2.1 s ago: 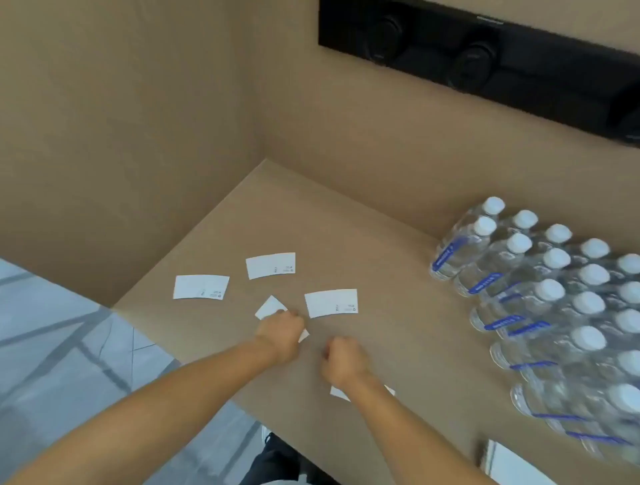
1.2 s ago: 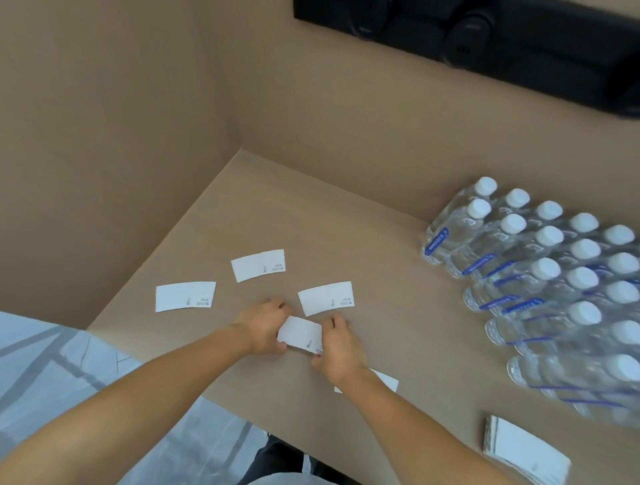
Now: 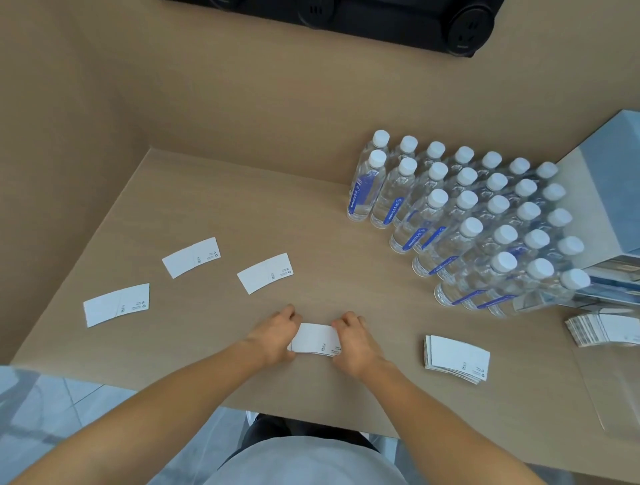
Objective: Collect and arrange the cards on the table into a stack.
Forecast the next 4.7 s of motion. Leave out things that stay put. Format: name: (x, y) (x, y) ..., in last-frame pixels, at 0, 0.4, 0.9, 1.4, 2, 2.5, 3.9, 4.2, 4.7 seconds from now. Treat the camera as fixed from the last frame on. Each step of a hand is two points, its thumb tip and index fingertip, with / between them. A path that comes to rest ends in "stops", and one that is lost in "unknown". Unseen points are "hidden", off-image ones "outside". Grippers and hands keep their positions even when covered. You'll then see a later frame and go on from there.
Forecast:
white card: (265, 273) (265, 273) (265, 273) (265, 273) (265, 274) (267, 277) (316, 319) (318, 332) (316, 338)
left hand: (293, 348)/(292, 326) (289, 346)/(292, 334) (292, 351)/(295, 334) (300, 355)/(294, 328) (247, 275)/(233, 265) (256, 286)/(246, 271) (300, 332)/(298, 313) (302, 346)/(301, 324) (300, 348)/(300, 333)
right hand: (338, 349)/(335, 328) (347, 347)/(339, 331) (350, 351)/(341, 333) (336, 350)/(336, 323) (284, 272)/(280, 257) (289, 271)/(281, 259) (344, 333)/(339, 311) (342, 349)/(341, 324) (344, 350)/(339, 333)

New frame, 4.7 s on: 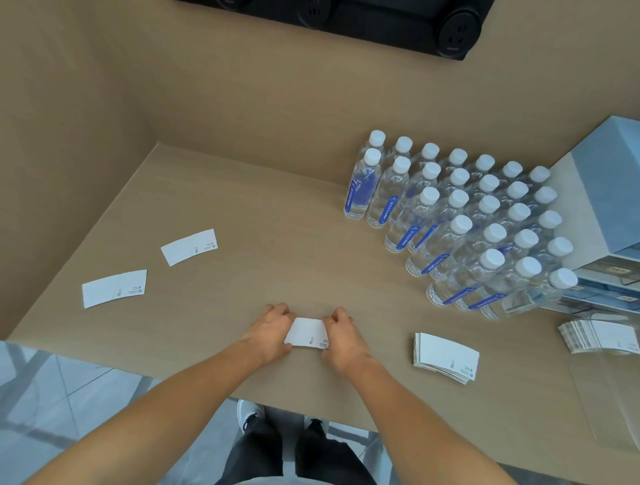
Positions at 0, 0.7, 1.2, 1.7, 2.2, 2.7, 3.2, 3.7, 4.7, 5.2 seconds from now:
white card: (189, 246) (189, 246) (190, 246) (193, 250) (228, 268) (308, 300) (314, 315) (305, 330) (311, 331) (304, 336)
left hand: (290, 339)/(291, 324) (206, 297)/(196, 292) (168, 261)/(159, 259) (162, 264)/(168, 255) (198, 285)/(205, 273) (283, 315)/(283, 297) (282, 330)/(287, 305) (280, 342)/(279, 332) (286, 339)/(285, 326) (282, 347)/(281, 330)
right hand: (333, 343)/(329, 326) (267, 288)/(271, 289) (215, 247)/(214, 242) (226, 245)/(223, 242) (256, 273)/(254, 266) (336, 310)/(333, 301) (340, 329)/(342, 326) (334, 338)/(331, 327) (332, 340)/(335, 323) (332, 347)/(328, 333)

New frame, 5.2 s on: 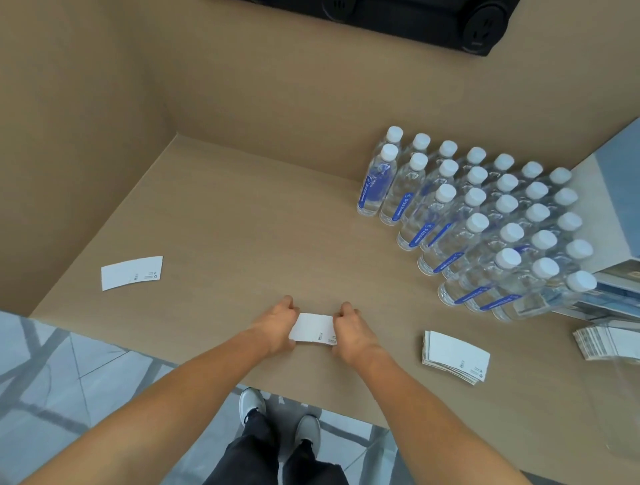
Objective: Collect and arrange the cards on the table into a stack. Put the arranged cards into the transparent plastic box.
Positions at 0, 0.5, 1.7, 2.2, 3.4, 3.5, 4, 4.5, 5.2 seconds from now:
white card: (131, 272) (131, 272) (131, 272) (131, 272) (130, 273) (130, 273) (191, 281) (313, 320) (314, 326)
left hand: (291, 337)/(291, 321) (286, 319)/(288, 325) (285, 339)/(290, 318) (268, 331)/(275, 313) (97, 283)/(100, 270) (98, 282)/(100, 270) (163, 286)/(167, 272) (293, 325)/(296, 303) (293, 332)/(294, 310)
right hand: (340, 340)/(338, 326) (338, 325)/(339, 325) (339, 345)/(334, 321) (319, 337)/(332, 315) (155, 270)/(158, 259) (155, 270)/(159, 260) (213, 290)/(221, 275) (331, 339)/(341, 320) (337, 341)/(343, 325)

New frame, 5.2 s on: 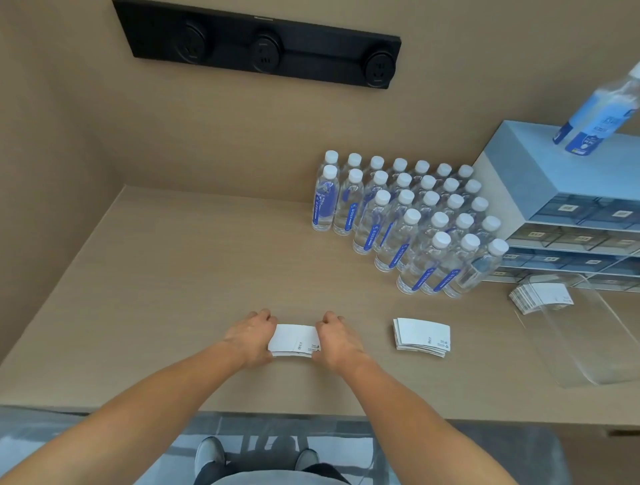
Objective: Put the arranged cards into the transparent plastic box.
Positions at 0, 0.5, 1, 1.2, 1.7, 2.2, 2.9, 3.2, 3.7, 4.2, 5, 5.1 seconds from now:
white card: (294, 338) (294, 340) (299, 340) (298, 341) (298, 340) (296, 340) (357, 307) (405, 309) (432, 329) hidden hidden hidden
left hand: (276, 347)/(272, 326) (272, 351)/(271, 332) (264, 340)/(259, 340) (272, 346)/(272, 347) (277, 355)/(279, 326) (273, 350)/(279, 331) (335, 320)/(335, 296) (382, 321)/(379, 299) (411, 339)/(403, 317) (411, 345)/(404, 323) (416, 317)/(414, 325) (420, 325)/(393, 318)
right hand: (318, 346)/(321, 330) (316, 350)/(319, 338) (332, 326)/(338, 330) (323, 334)/(323, 336) (322, 355)/(321, 329) (326, 350)/(318, 330) (380, 325)/(376, 304) (424, 330)/(421, 308) (445, 347)/(440, 325) (440, 351)/(437, 321) (438, 308)/(436, 321) (437, 321)/(444, 317)

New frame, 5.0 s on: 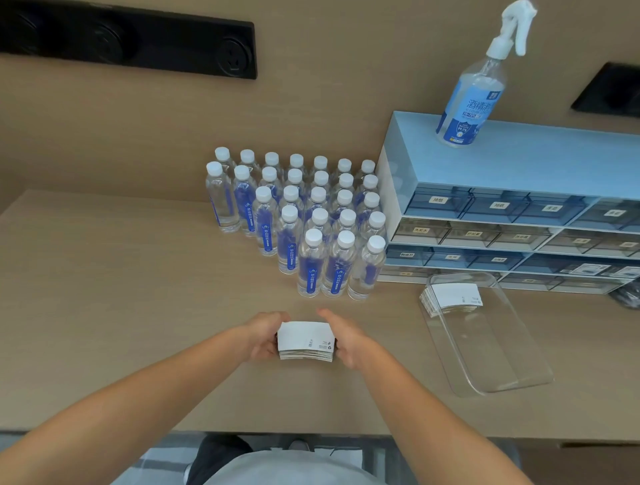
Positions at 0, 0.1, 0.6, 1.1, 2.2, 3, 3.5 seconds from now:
thick stack of white cards: (306, 341) (306, 342) (306, 341) (307, 344) (497, 330) (482, 334) (472, 335)
left hand: (291, 322)/(293, 331) (296, 330)/(278, 323) (286, 367)/(293, 333) (295, 352)/(295, 331) (471, 338)/(474, 315) (471, 349)/(460, 324) (458, 346)/(451, 326)
right hand: (315, 311)/(322, 325) (313, 326)/(335, 321) (324, 366)/(319, 326) (328, 351)/(321, 335) (514, 348)/(509, 324) (501, 345)/(487, 321) (490, 339)/(473, 322)

